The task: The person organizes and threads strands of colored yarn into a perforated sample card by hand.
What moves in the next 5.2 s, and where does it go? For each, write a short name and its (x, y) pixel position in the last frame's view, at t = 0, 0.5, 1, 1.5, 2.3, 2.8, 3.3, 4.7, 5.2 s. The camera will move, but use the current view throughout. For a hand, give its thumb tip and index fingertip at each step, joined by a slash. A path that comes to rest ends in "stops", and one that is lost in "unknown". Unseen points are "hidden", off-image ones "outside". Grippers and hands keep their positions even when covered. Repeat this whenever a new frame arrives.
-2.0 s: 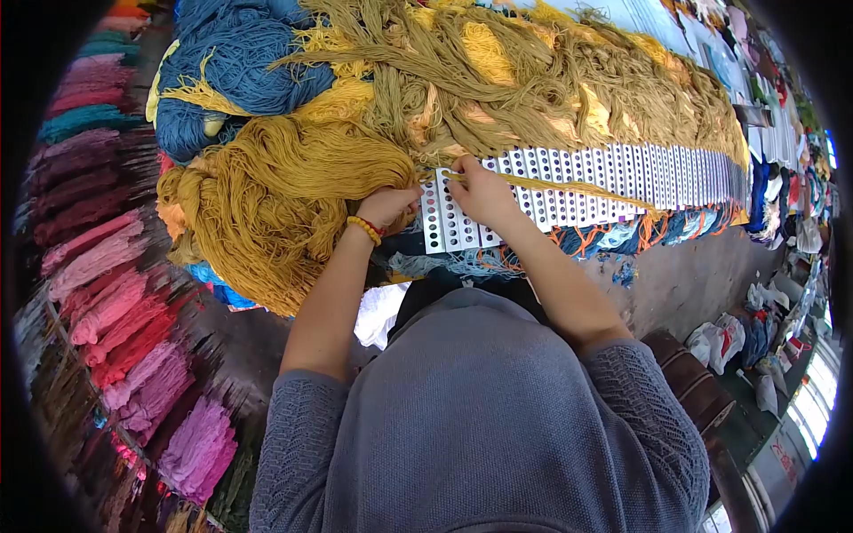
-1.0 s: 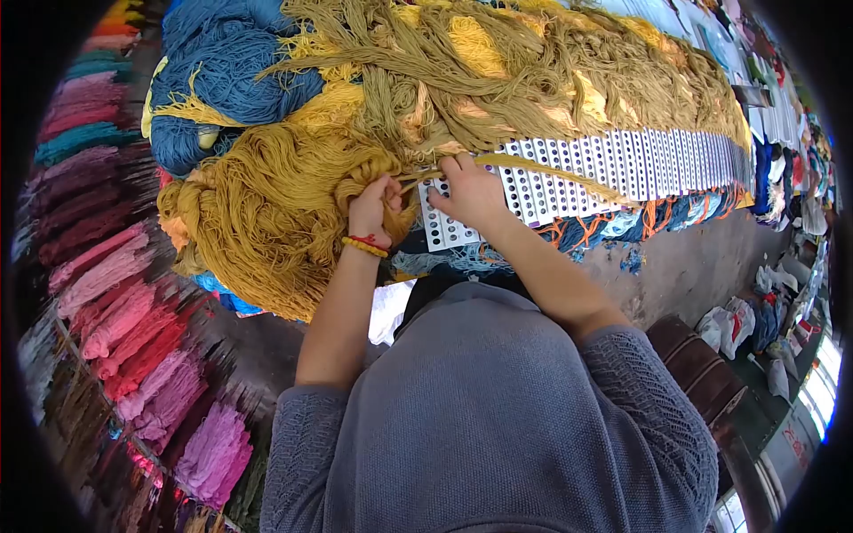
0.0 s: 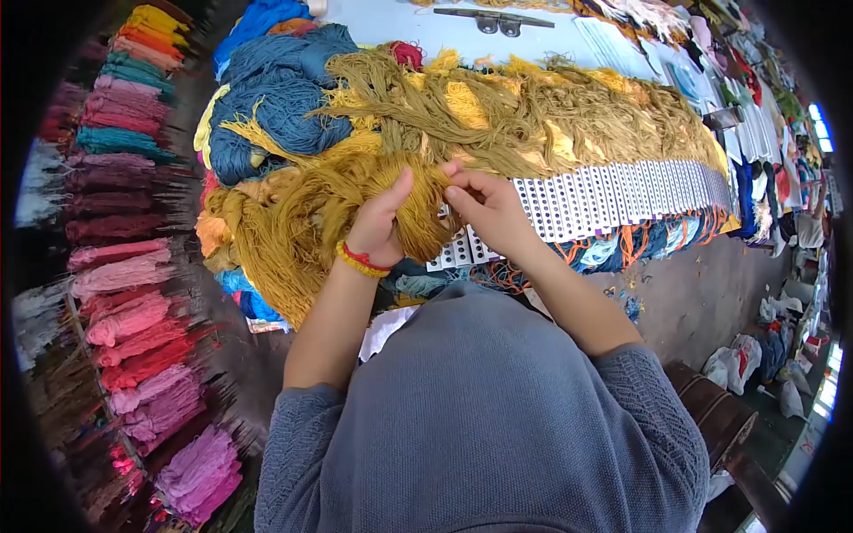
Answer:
mustard yellow yarn skein: (327, 213) (325, 233) (314, 247) (342, 256) (412, 251) (417, 248) (410, 242) (421, 241) (419, 237)
left hand: (407, 163)/(456, 166) (424, 203)/(430, 178) (413, 214)/(417, 189) (430, 208)/(447, 193) (515, 209)/(525, 194) (530, 209)/(518, 185) (526, 212)/(504, 178) (531, 214)/(515, 186) (527, 212)/(512, 184)
right hand: (446, 195)/(444, 195) (446, 218)/(442, 217) (444, 217)/(438, 219) (479, 214)/(460, 205) (536, 219)/(535, 222) (535, 219)/(536, 222) (531, 215)/(533, 216) (540, 221)/(540, 225) (542, 211)/(543, 216)

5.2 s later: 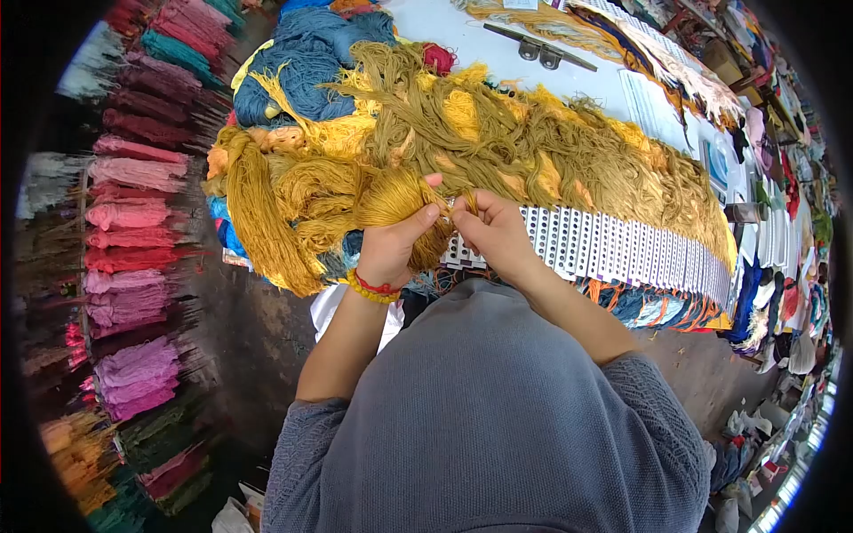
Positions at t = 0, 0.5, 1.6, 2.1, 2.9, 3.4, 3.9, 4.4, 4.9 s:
mustard yellow yarn skein: (328, 200) (324, 198) (295, 198) (278, 178) (282, 182) (293, 169) (266, 201) (284, 169) (306, 176)
left hand: (436, 207)/(434, 180) (434, 211)/(433, 180) (383, 220)/(400, 216) (195, 147)/(202, 149) (253, 131)/(258, 136) (301, 126)/(304, 134) (153, 120)/(148, 120) (267, 110)/(274, 122) (412, 199)/(403, 214)
right hand: (453, 212)/(455, 218) (446, 212)/(449, 215) (438, 195)/(445, 189) (617, 187)/(616, 194) (629, 189)/(626, 194) (585, 201)/(585, 202) (787, 333)/(784, 343) (683, 199)/(685, 199) (422, 200)/(426, 202)

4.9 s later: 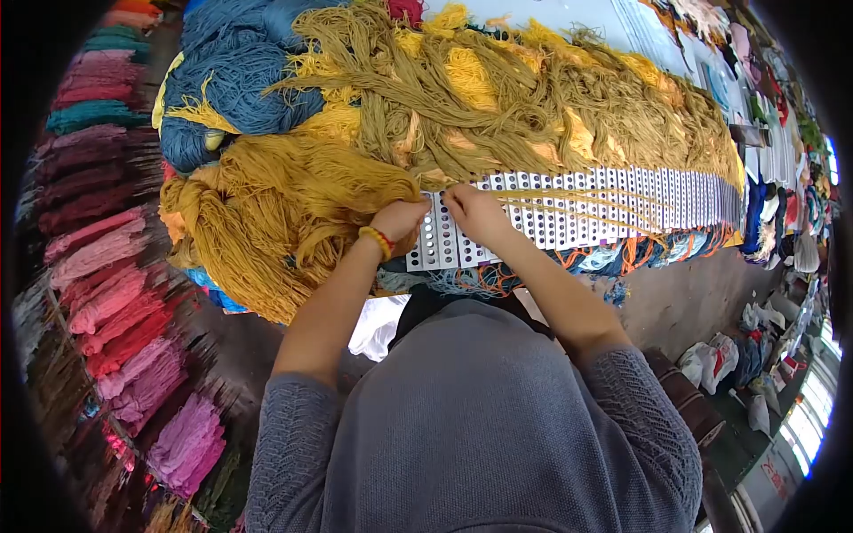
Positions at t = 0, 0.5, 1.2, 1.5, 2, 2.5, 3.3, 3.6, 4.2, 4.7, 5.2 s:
mustard yellow yarn skein: (291, 211) (293, 210) (294, 212) (289, 212) (296, 214) (291, 216) (260, 249) (279, 271) (311, 307) (340, 325) (359, 315)
left hand: (433, 199)/(428, 220) (433, 204)/(433, 212) (443, 198)/(443, 213) (421, 206)/(418, 219) (418, 201)/(433, 204) (396, 196)/(406, 199) (322, 158)/(384, 163) (406, 203)/(475, 204) (457, 263)/(467, 232) (468, 270)/(495, 243) (494, 281)/(509, 249)
right hand: (449, 200)/(452, 198) (450, 201)/(453, 198) (447, 197)/(454, 186) (449, 204)/(457, 189) (457, 199)/(462, 191) (435, 213)/(450, 190) (430, 212)/(433, 198) (454, 238)/(449, 234) (490, 274)/(482, 272) (563, 241)/(529, 242) (518, 285)/(516, 288)

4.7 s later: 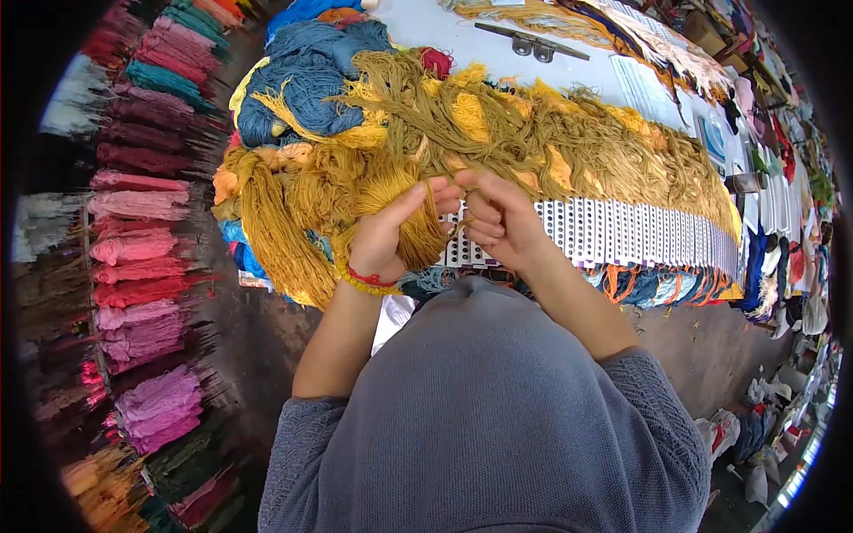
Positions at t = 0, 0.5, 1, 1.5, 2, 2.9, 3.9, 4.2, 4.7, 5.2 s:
mustard yellow yarn skein: (333, 207) (347, 209) (358, 214) (357, 209) (353, 207) (351, 208) (272, 221) (301, 186) (316, 178) (328, 195)
left hand: (418, 188)/(442, 183) (438, 204)/(455, 193) (457, 219)/(452, 193) (446, 213)/(456, 203) (426, 200)/(457, 200) (431, 219)/(442, 210) (141, 169)/(145, 172) (373, 173)/(377, 185) (370, 151)/(379, 157) (443, 207)/(446, 210)
right hand: (484, 178)/(461, 178) (459, 219)/(459, 224) (470, 221)/(470, 227) (496, 195)/(487, 210) (454, 220)/(452, 220) (464, 222)/(469, 228) (764, 230)/(760, 228) (552, 176)/(549, 180) (486, 203)/(486, 209) (458, 204)/(460, 204)

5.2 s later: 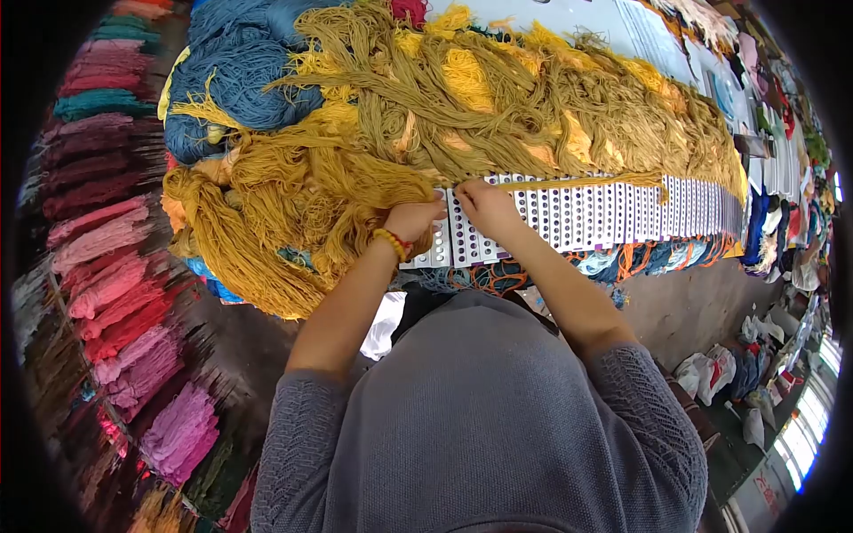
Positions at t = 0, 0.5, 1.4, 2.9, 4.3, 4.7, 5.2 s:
mustard yellow yarn skein: (296, 207) (299, 208) (296, 210) (280, 208) (353, 288) (358, 288) (361, 292)
left hand: (443, 200)/(445, 199) (454, 198)/(460, 203) (440, 195)/(438, 211) (207, 142)/(215, 142) (503, 252)/(514, 214) (516, 272)/(519, 223) (517, 264)/(513, 222)
right hand: (461, 196)/(464, 194) (458, 204)/(467, 197) (467, 202)/(474, 192) (452, 216)/(461, 188) (521, 264)/(516, 257) (530, 263)/(528, 260) (536, 271)/(533, 265)

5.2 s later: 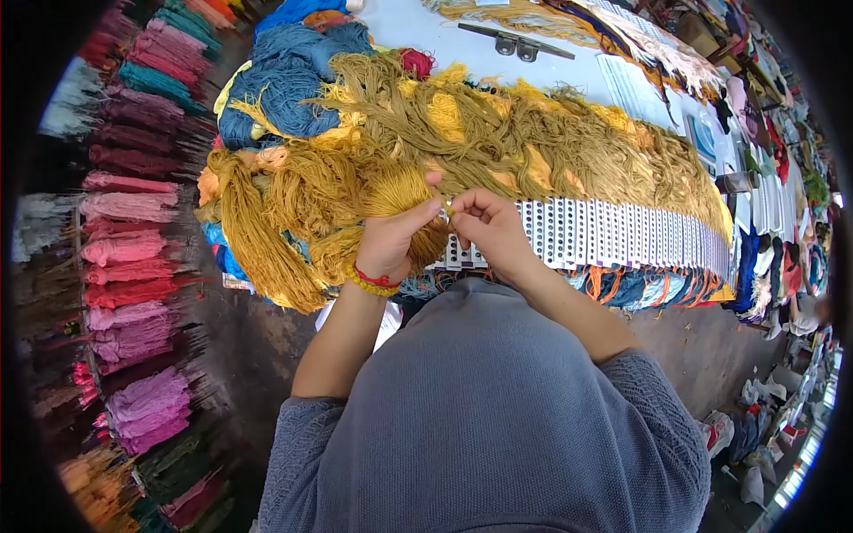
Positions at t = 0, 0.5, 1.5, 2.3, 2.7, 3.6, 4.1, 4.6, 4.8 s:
mustard yellow yarn skein: (324, 207) (322, 212) (319, 218) (298, 210) (240, 200) (268, 207) (247, 219) (238, 223) (241, 224)
left hand: (432, 202)/(434, 179) (433, 212)/(429, 183) (377, 206)/(406, 210) (396, 201)/(423, 196) (201, 112)/(234, 105) (333, 199)/(367, 190) (313, 198)/(353, 188) (314, 213)/(324, 186) (317, 215)/(325, 189)
right hand: (453, 217)/(451, 214) (451, 221)/(448, 218) (500, 186)/(465, 172) (403, 220)/(406, 223) (415, 180)/(396, 191) (365, 208)/(357, 206) (334, 230)/(339, 224) (330, 226)/(335, 229) (338, 225)/(338, 228)

